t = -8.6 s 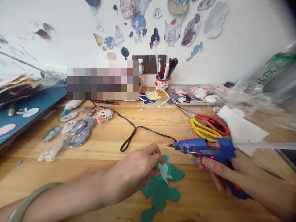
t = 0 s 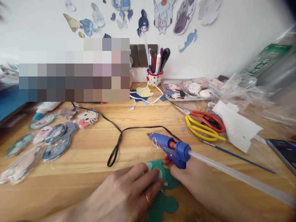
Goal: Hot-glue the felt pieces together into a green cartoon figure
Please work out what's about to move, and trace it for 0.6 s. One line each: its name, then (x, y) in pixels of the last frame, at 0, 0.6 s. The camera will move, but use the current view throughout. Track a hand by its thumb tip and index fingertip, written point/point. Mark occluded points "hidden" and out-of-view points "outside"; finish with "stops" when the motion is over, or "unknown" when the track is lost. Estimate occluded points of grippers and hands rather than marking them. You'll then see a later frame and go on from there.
left hand: (157, 200)/(163, 184) (157, 209)/(166, 186)

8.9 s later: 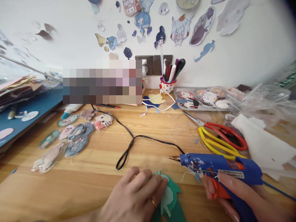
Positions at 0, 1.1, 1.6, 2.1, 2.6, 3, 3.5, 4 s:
blue hot glue gun: (224, 171) (224, 170) (230, 165) (233, 161) (226, 151) (256, 173) (241, 155) (269, 152)
green felt cartoon figure: (169, 200) (169, 200) (152, 193) (173, 195) (177, 205) (178, 205) (165, 194) (158, 165)
left hand: (161, 201)/(167, 183) (156, 210)/(171, 194) (149, 159)/(156, 160) (159, 174)/(153, 145) (174, 197)/(170, 171) (168, 202)/(164, 189) (155, 165)/(161, 175) (139, 144)/(142, 148)
right hand: (217, 174)/(210, 197) (216, 171)/(210, 196) (223, 160)/(218, 187) (210, 177)/(202, 155) (190, 180)/(186, 150) (190, 194)/(195, 164) (207, 167)/(195, 152) (239, 153)/(223, 149)

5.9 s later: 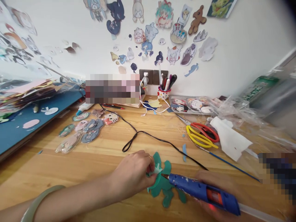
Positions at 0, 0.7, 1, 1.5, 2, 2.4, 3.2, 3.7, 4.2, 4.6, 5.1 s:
blue hot glue gun: (204, 193) (198, 196) (194, 199) (185, 202) (186, 201) (189, 201) (208, 169) (210, 166) (209, 163) (210, 160) (205, 153)
left hand: (152, 173)/(152, 173) (150, 174)/(151, 175) (151, 174)/(151, 174) (151, 174)/(150, 174) (150, 174)/(151, 173) (150, 174)/(151, 174) (154, 173)/(156, 177) (155, 172)/(159, 175) (155, 174)/(162, 173) (146, 151)/(144, 154) (155, 189)/(151, 153)
right hand: (196, 194)/(198, 196) (195, 197)/(196, 197) (196, 192)/(191, 195) (198, 190)/(191, 196) (201, 186)/(194, 194) (199, 187)/(193, 193) (194, 167)/(198, 175) (195, 165)/(194, 167) (196, 164)/(193, 163) (196, 160)/(194, 162) (193, 158)/(192, 162)

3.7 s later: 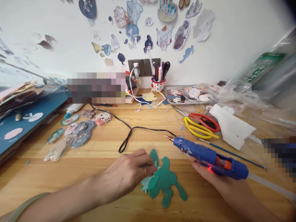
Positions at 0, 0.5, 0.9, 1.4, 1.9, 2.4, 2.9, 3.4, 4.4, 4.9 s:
blue hot glue gun: (211, 160) (210, 157) (211, 153) (205, 146) (186, 147) (193, 135) (193, 129) (185, 128) (193, 126) (190, 128)
green felt cartoon figure: (162, 178) (162, 178) (162, 178) (160, 178) (157, 169) (156, 145) (150, 143) (149, 144) (157, 139) (154, 146)
left hand: (151, 172)/(157, 173) (151, 174)/(159, 172) (140, 150)/(138, 154) (152, 190)/(146, 152) (142, 168)/(151, 137) (146, 159)/(152, 131) (147, 160)/(148, 140) (140, 142)/(139, 132) (134, 132)/(134, 138) (139, 141)/(141, 130)
right hand: (195, 161)/(194, 162) (195, 159)/(193, 158) (196, 155)/(194, 156) (192, 152)/(191, 156) (175, 153)/(172, 149) (170, 139)/(174, 136) (168, 130)/(172, 126) (163, 131)/(169, 129) (171, 127)/(177, 126) (168, 132)/(175, 130)

